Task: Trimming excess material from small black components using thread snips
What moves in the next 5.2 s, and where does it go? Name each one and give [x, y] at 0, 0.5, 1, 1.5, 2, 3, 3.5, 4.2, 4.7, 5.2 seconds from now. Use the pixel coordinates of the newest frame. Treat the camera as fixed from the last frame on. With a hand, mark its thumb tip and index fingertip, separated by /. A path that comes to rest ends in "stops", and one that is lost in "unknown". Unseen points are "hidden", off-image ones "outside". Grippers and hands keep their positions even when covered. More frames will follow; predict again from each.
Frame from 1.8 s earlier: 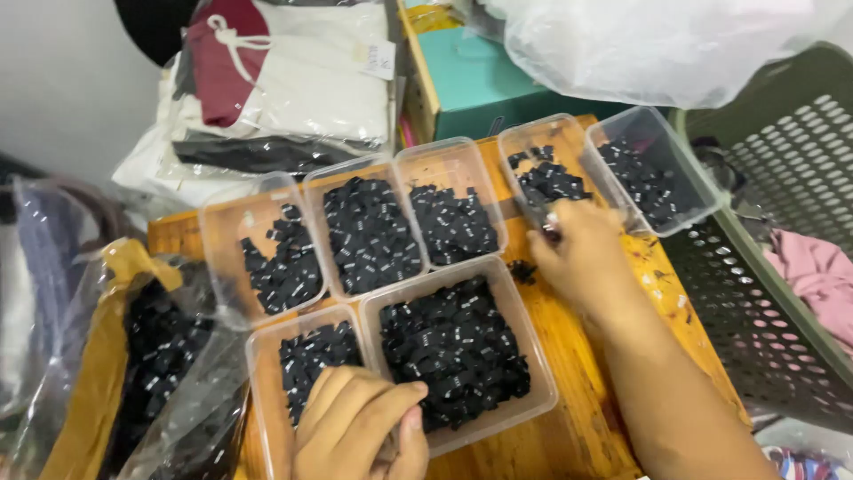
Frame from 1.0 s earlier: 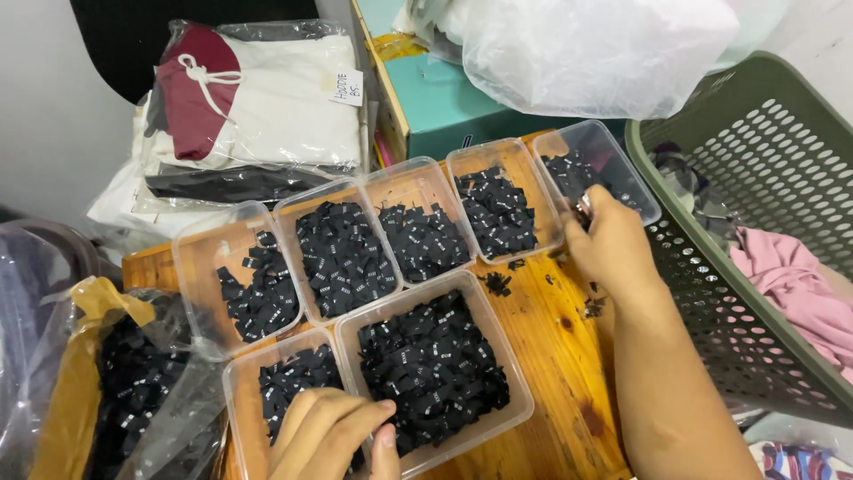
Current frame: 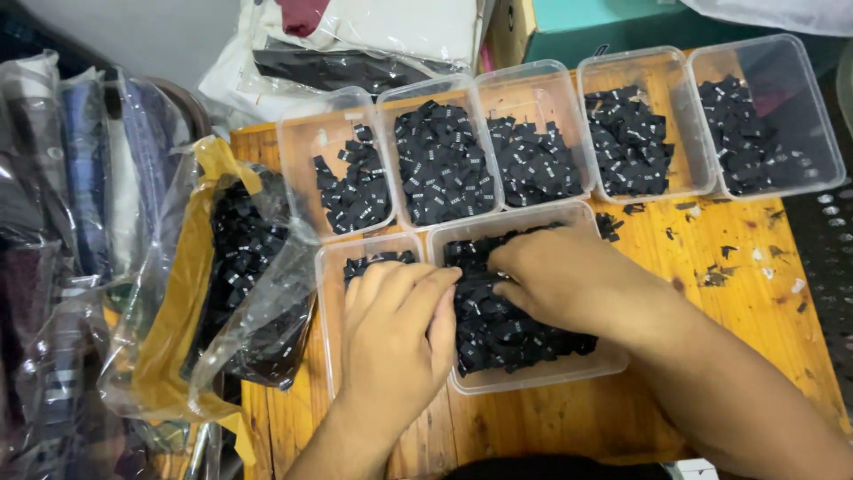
thread snips: [578, 245] [511, 266] [547, 283] [533, 297] [526, 319] [542, 322] [536, 324] [535, 326] [534, 328] [541, 327]
left hand: [448, 289]/[459, 276] [441, 289]/[450, 275] [470, 315]/[472, 294] [458, 310]/[454, 298] [459, 309]/[465, 293] [460, 312]/[465, 303] [461, 314]/[464, 307] [463, 318]/[466, 314] [462, 318]/[468, 317] [463, 318]/[470, 321]
right hand: [498, 292]/[509, 285] [498, 277]/[497, 267] [495, 307]/[495, 312] [531, 320]/[495, 276] [530, 344]/[518, 295] [535, 337]/[532, 310] [528, 340]/[528, 310] [528, 345]/[527, 314] [525, 346]/[530, 317] [535, 342]/[532, 317]

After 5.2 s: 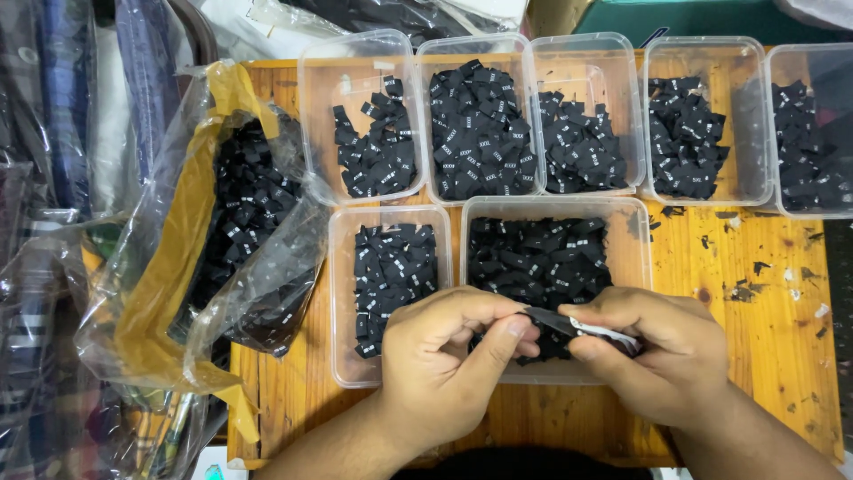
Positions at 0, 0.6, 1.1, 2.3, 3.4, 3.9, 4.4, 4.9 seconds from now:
thread snips: [584, 329] [586, 331] [586, 332] [598, 330] [666, 304] [623, 341] [598, 301] [556, 320]
small black size label: [525, 315] [525, 318] [526, 319] [539, 320] hidden [568, 339] [537, 318] [512, 297]
left hand: [521, 316]/[526, 320] [525, 322]/[526, 321] [523, 322]/[529, 322] [527, 321]/[535, 324] [551, 398]/[573, 309] [582, 374]/[587, 321] [527, 324]/[520, 315] [498, 308]/[499, 297]
right hand: [575, 344]/[574, 317] [577, 350]/[578, 316] [575, 351]/[575, 316] [589, 346]/[590, 311] [631, 351]/[602, 301] [577, 346]/[579, 347] [625, 322]/[580, 291] [571, 350]/[549, 324]

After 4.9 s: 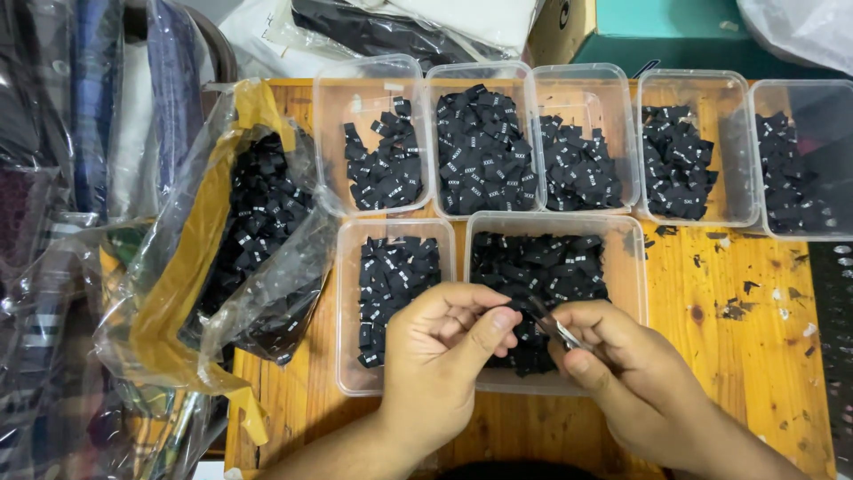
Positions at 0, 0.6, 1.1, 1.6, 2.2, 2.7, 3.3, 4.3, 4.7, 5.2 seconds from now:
thread snips: [557, 329] [549, 327] [541, 327] [541, 329] [541, 331] [542, 331] [542, 335] [556, 325] [581, 307] [612, 280]
left hand: [504, 315]/[504, 305] [504, 311]/[508, 302] [510, 317]/[512, 307] [513, 320]/[514, 313] [510, 321]/[514, 314] [512, 323]/[513, 316] [510, 325]/[515, 321] [518, 329]/[523, 320] [515, 325]/[522, 299] [525, 343]/[493, 276]
right hand: [572, 358]/[551, 333] [558, 353]/[539, 345] [551, 351]/[540, 357] [548, 352]/[543, 358] [547, 355]/[539, 355] [548, 356]/[537, 355] [549, 356]/[534, 355] [566, 346]/[560, 362] [590, 327]/[550, 312] [564, 295]/[562, 298]

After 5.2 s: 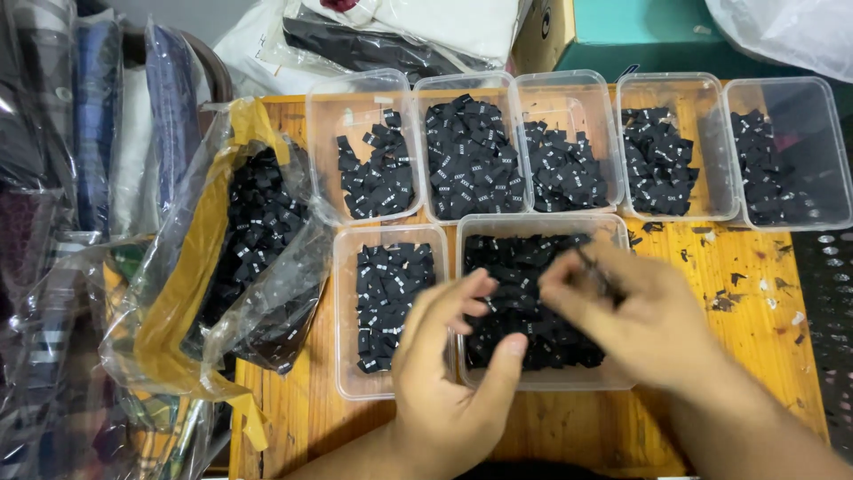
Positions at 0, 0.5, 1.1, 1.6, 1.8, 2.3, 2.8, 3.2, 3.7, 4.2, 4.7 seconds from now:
thread snips: [597, 275] [544, 160] [559, 254] [547, 325] [553, 311] [573, 372] [608, 294] [591, 311] [551, 304] [537, 317] [534, 322]
small black size label: hidden hidden hidden hidden hidden [526, 317] [528, 323] [529, 328] [502, 302] [493, 306] [492, 308]
left hand: [512, 336]/[479, 273] [477, 330]/[474, 303] [449, 339]/[453, 319] [477, 350]/[480, 331] [475, 339]/[479, 323] [519, 333]/[515, 299] [507, 326]/[498, 301] [524, 337]/[516, 310] [493, 315]/[495, 298] [485, 314]/[491, 308] [486, 316]/[489, 307]
right hand: [552, 291]/[551, 294] [520, 178]/[517, 175] [579, 273]/[555, 231] [554, 333]/[575, 326] [558, 322]/[555, 310] [558, 308]/[544, 304] [569, 311]/[554, 297] [540, 329]/[545, 329] [566, 315]/[532, 325] [544, 335]/[528, 321] [536, 339]/[524, 327]

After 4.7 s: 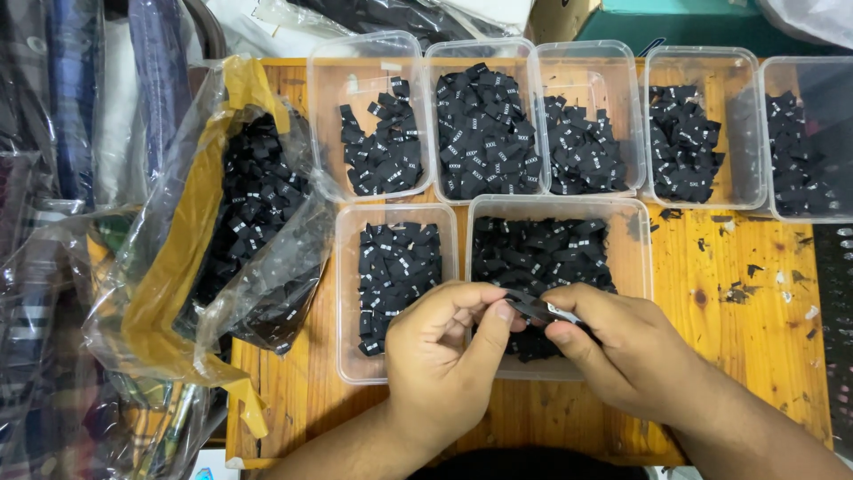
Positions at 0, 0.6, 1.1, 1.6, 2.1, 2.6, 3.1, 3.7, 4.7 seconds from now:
thread snips: [550, 312] [551, 313] [551, 315] [551, 316] [550, 316] [550, 316] [554, 281] [591, 307] [610, 289]
small black size label: [510, 299] [514, 303] [515, 306] [515, 306] [515, 306] [516, 307] [519, 295] [542, 322] [549, 319]
left hand: [504, 307]/[507, 297] [509, 313]/[511, 302] [511, 311]/[513, 308] [510, 313]/[515, 309] [511, 313]/[513, 312] [512, 313]/[517, 316] [514, 312]/[515, 276] [539, 335]/[530, 303] [537, 334]/[520, 298]
right hand: [553, 331]/[539, 317] [553, 333]/[535, 319] [552, 335]/[531, 319] [553, 335]/[536, 324] [552, 335]/[534, 325] [555, 332]/[540, 326] [581, 302]/[561, 310] [553, 325]/[551, 314] [576, 311]/[568, 312]

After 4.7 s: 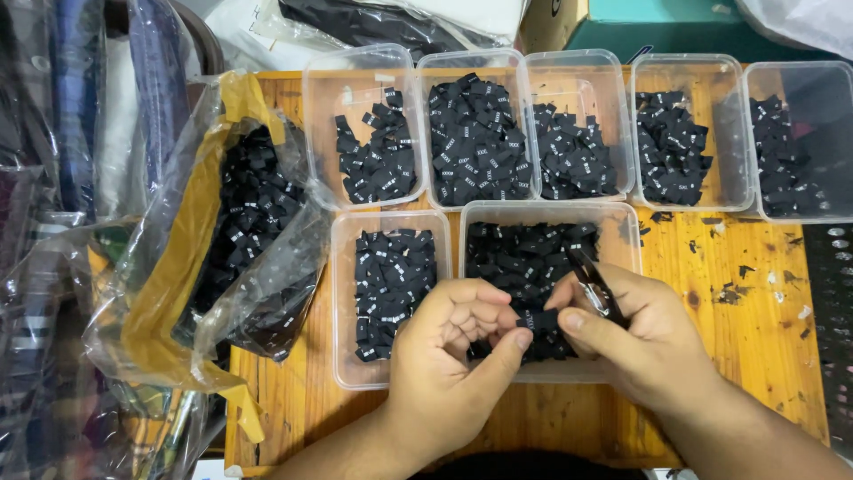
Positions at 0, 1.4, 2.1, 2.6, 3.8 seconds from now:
thread snips: [596, 291] [569, 235] [530, 312] [524, 313] [569, 300]
left hand: [524, 335]/[506, 301] [459, 309]/[450, 290] [464, 311]/[459, 293] [459, 313]/[453, 294] [499, 313]/[488, 280]
right hand: [563, 313]/[556, 315] [564, 246]/[558, 247] [548, 323]/[566, 325] [546, 327]/[554, 318] [538, 334]/[536, 324]

